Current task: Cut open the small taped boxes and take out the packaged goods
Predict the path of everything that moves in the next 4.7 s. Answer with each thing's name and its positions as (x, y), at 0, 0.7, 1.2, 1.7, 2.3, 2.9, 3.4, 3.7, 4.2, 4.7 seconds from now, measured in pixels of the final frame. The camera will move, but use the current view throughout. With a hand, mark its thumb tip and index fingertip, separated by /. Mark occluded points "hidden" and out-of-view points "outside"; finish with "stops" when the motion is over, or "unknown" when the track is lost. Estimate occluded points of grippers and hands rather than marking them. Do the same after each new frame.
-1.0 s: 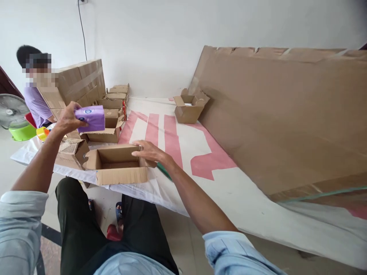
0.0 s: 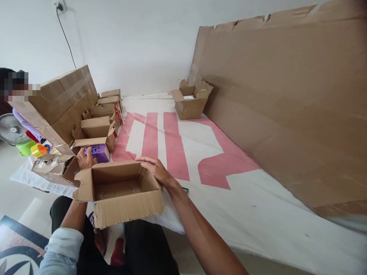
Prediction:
purple tissue pack: (98, 154) (100, 144) (103, 135) (103, 132) (104, 132) (104, 132) hidden hidden hidden hidden
empty open cardboard box: (122, 191) (125, 198) (123, 196) (123, 195) (125, 191) (112, 157) (98, 137) (98, 138) (98, 142) (98, 142)
small taped box with torn top: (56, 169) (56, 169) (56, 169) (56, 169) (56, 169) (56, 169) (56, 169) (56, 169) (56, 169) (72, 177)
left hand: (95, 159)/(91, 149) (103, 152)/(101, 152) (106, 141)/(105, 140) (104, 140)/(105, 138) (102, 135)/(102, 134) (100, 168)/(106, 168) (91, 148)/(92, 145) (88, 148)/(90, 141) (37, 162)/(30, 161) (56, 174)/(53, 169)
right hand: (139, 163)/(134, 162) (143, 163)/(138, 163) (143, 163)/(138, 163) (143, 163)/(137, 162) (143, 162)/(138, 161) (147, 157)/(144, 153) (142, 160)/(141, 158) (143, 160)/(141, 158) (146, 164)/(144, 162) (145, 167)/(144, 166)

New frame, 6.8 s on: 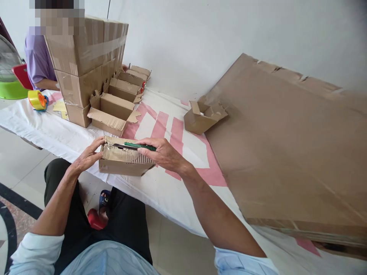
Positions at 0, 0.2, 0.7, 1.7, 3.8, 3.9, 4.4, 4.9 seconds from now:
green utility knife: (135, 147) (131, 144) (128, 142) (130, 135) (164, 156) (161, 154) (137, 143) (123, 139)
left hand: (105, 154)/(109, 142) (106, 155)/(110, 142) (107, 157)/(112, 144) (99, 157)/(102, 149) unknown
right hand: (138, 149)/(130, 147) (133, 147)/(125, 146) (130, 144)/(123, 145) (130, 138)/(126, 138) (163, 156)/(161, 156) (160, 156)/(159, 155) (137, 146)/(132, 146) (126, 141)/(121, 144)

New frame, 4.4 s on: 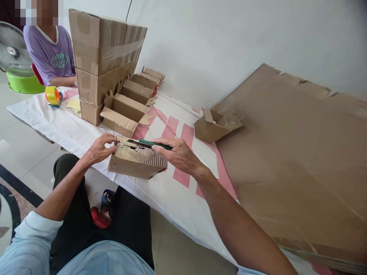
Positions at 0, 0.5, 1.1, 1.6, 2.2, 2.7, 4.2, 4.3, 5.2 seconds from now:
green utility knife: (150, 144) (136, 139) (134, 139) (144, 144) (171, 139) (157, 140) (175, 140) (177, 142) hidden
left hand: (114, 148)/(119, 145) (113, 154)/(123, 143) (113, 154)/(122, 143) (113, 153)/(121, 143) (119, 153)/(125, 146) (117, 154)/(125, 145) (120, 153)/(126, 138) (121, 153)/(126, 137) (123, 152)/(122, 129)
right hand: (152, 147)/(145, 147) (140, 140)/(134, 143) (139, 139)/(134, 145) (147, 143)/(148, 150) (167, 140)/(158, 144) (149, 141)/(141, 145) (169, 143)/(163, 147) (174, 143)/(170, 148) (181, 161)/(171, 159)

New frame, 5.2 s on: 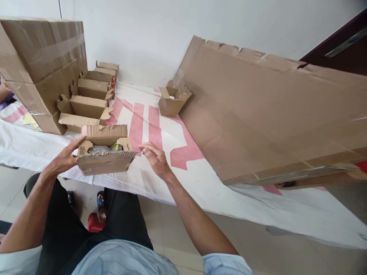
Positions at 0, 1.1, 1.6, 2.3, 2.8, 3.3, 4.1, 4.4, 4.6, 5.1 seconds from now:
small taped box with torn top: (106, 153) (105, 152) (104, 153) (104, 155) (104, 155) (104, 154) (105, 155) (105, 157) (106, 161) (108, 161)
left hand: (89, 159)/(86, 136) (93, 144)/(89, 138) (93, 148)/(89, 140) (94, 148)/(90, 140) (95, 148)/(91, 141) (92, 147)/(88, 137) (93, 160)/(88, 135) (94, 163)/(88, 136) (97, 166)/(91, 141) (94, 160)/(91, 143)
right hand: (142, 149)/(136, 149) (116, 147)/(112, 144) (117, 150)/(108, 144) (115, 155)/(110, 155) (113, 154)/(115, 159) (117, 155)/(115, 158) (118, 176)/(116, 171) (116, 179)/(114, 170) (116, 184)/(115, 175) (112, 163)/(118, 162)

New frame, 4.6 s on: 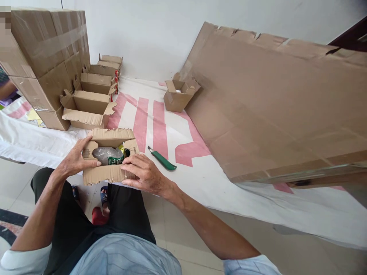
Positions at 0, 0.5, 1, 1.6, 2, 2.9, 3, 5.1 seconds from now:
green and clear snack bag: (110, 155) (110, 155) (110, 155) (104, 157) (105, 157) (106, 150) (112, 138) (93, 99)
left hand: (100, 162)/(94, 136) (97, 156)/(94, 139) (98, 154)/(95, 138) (90, 151)/(88, 146) (102, 163)/(95, 138) (102, 162)/(88, 129) (101, 159)/(85, 127) (96, 121)/(94, 114)
right hand: (120, 180)/(118, 170) (116, 158)/(122, 158) (132, 154)/(134, 154) (117, 160)/(119, 155) (125, 157)/(121, 154) (119, 127)/(114, 132) (126, 109)/(119, 115) (101, 114)/(102, 112)

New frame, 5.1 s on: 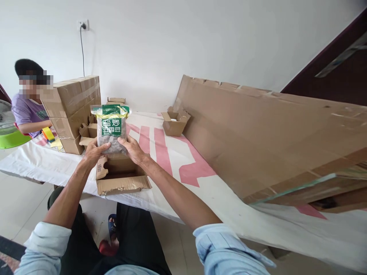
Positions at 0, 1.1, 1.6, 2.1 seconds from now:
green and clear snack bag: (111, 129) (112, 134) (113, 127) (114, 118)
left hand: (112, 144)/(109, 139) (114, 149)/(110, 143) (113, 144)/(111, 136) (116, 141)/(111, 132)
right hand: (115, 138)/(115, 137) (114, 141)/(115, 140) (117, 137)/(117, 135) (119, 134)/(119, 130)

